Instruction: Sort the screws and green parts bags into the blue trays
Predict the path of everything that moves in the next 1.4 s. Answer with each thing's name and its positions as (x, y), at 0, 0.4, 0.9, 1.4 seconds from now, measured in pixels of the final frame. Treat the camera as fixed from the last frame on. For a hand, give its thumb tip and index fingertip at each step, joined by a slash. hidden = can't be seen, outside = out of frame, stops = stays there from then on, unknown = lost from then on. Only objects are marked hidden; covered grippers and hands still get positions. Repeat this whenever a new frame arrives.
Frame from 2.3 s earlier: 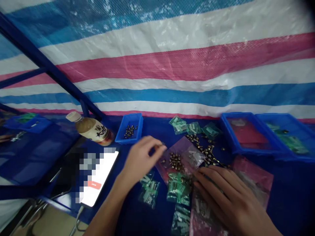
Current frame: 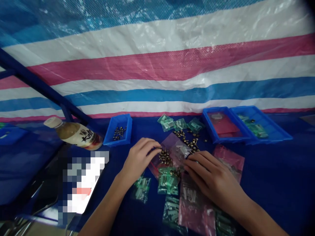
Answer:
left hand: (160, 150)/(161, 148) (180, 174)/(183, 169) (181, 172)/(178, 175) (180, 170)/(179, 179)
right hand: (189, 169)/(182, 165) (185, 173)/(182, 178) (186, 175)/(183, 179) (189, 181)/(181, 177)

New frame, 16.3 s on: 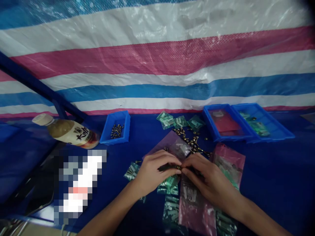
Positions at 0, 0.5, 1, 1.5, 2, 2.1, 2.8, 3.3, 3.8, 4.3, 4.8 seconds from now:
small black and brass screw: hidden hidden hidden hidden (168, 156) (172, 161) (181, 171) (180, 170) (181, 171) hidden hidden
left hand: (182, 172)/(183, 166) (179, 169)/(178, 165) (131, 134)/(131, 130) (162, 154)/(163, 150) (168, 158)/(164, 160) (173, 163)/(170, 161) (183, 174)/(183, 169) (182, 174)/(180, 171) (180, 172)/(177, 174) (125, 130)/(121, 130) (162, 154)/(168, 150)
right hand: (186, 169)/(182, 173) (187, 172)/(180, 167) (190, 168)/(185, 160) (190, 168)/(184, 163) (188, 171)/(182, 166) (185, 173)/(180, 167) (185, 172)/(180, 175) (187, 171)/(182, 178) (188, 182)/(178, 180) (186, 171)/(179, 166) (186, 172)/(181, 169)

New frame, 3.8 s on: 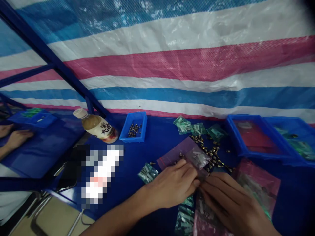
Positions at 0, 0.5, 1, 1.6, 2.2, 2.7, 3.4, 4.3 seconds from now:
small black and brass screw: hidden hidden hidden (194, 170) (200, 179) (199, 184) hidden hidden
left hand: (198, 182)/(194, 183) (144, 130)/(141, 130) (179, 159)/(185, 157) (191, 171)/(195, 168) (197, 180)/(201, 177) (196, 183)/(193, 186) (149, 134)/(147, 133) (173, 156)/(173, 157)
right hand: (208, 195)/(196, 191) (206, 183)/(197, 175) (206, 184)/(199, 179) (206, 182)/(198, 173) (206, 181)/(203, 189) (204, 190)/(203, 197) (210, 188)/(201, 177) (208, 184)/(200, 172)

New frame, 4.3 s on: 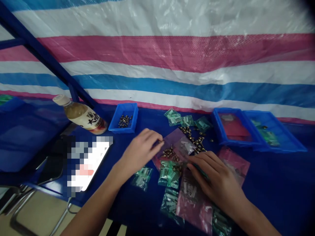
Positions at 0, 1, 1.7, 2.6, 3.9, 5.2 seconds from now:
small black and brass screw: (163, 140) (187, 165) hidden hidden hidden hidden
small black and brass screw: hidden hidden hidden (170, 151) (184, 163) (186, 169)
left hand: (162, 145)/(162, 146) (186, 169)/(186, 166) (150, 134)/(147, 137) (169, 154)/(170, 151) (181, 166)/(185, 165) (183, 168)/(176, 178)
right hand: (191, 169)/(185, 159) (190, 171)/(188, 177) (190, 173)/(184, 163) (190, 172)/(186, 167) (190, 168)/(184, 167) (197, 186)/(185, 177)

